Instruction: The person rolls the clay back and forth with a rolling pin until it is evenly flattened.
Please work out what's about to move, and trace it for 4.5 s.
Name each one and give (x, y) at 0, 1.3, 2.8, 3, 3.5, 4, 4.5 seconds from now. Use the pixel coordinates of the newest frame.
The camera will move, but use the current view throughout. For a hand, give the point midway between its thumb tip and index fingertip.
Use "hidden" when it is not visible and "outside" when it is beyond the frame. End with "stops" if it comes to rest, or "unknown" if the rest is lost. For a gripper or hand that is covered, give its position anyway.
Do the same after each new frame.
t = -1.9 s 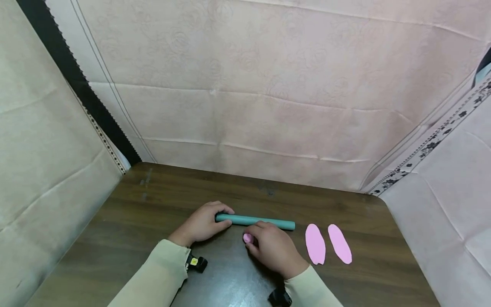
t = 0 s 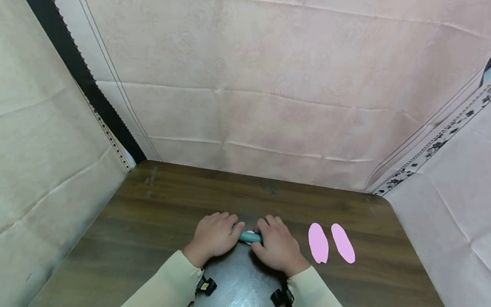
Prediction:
teal rolling pin: (250, 237) (249, 221) (247, 234) (246, 237) (245, 234) (244, 235) (243, 240)
left hand: (235, 229) (241, 188) (241, 210) (242, 215) (247, 225) (249, 228) (244, 235)
right hand: (254, 237) (256, 194) (250, 214) (248, 219) (247, 221) (248, 221) (249, 227)

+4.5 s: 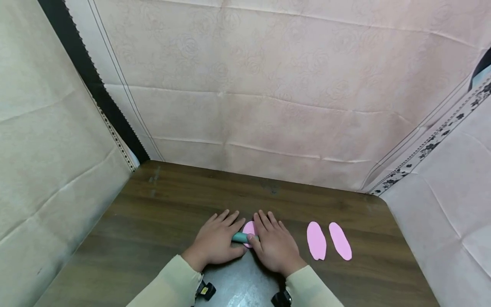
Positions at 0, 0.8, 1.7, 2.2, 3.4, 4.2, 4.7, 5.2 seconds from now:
teal rolling pin: (243, 238) (244, 252) (239, 244) (248, 236) (250, 224) (249, 228) (247, 235) (246, 241)
left hand: (245, 233) (241, 253) (241, 234) (243, 212) (241, 192) (242, 198) (243, 213) (245, 223)
right hand: (249, 225) (248, 248) (249, 234) (252, 211) (256, 195) (253, 202) (247, 216) (246, 225)

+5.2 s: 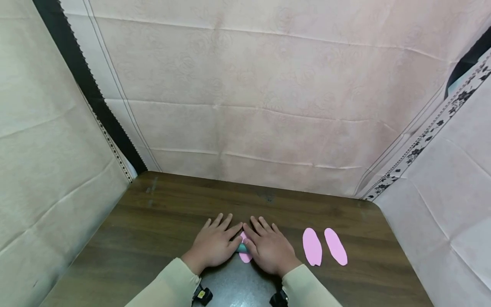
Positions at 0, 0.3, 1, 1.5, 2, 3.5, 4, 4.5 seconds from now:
teal rolling pin: (242, 248) (240, 252) (239, 263) (234, 254) (243, 243) (249, 226) (246, 225) (251, 226)
left hand: (241, 230) (240, 238) (238, 259) (237, 242) (237, 218) (239, 197) (238, 217) (231, 224)
right hand: (242, 232) (241, 239) (240, 258) (240, 244) (243, 219) (249, 197) (248, 219) (243, 266)

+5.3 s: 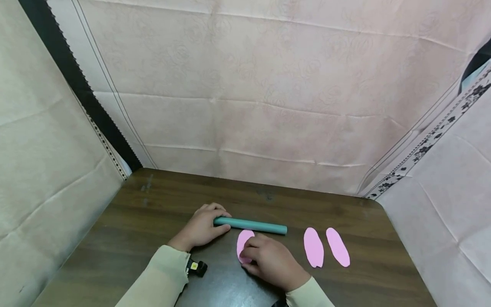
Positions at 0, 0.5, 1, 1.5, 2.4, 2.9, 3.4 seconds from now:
pink clay piece: (245, 246) (245, 246) (245, 246) (245, 245) (245, 244) (244, 242) (252, 230)
right hand: (240, 262) (241, 261) (240, 259) (240, 260) (243, 259) (244, 252) (254, 230)

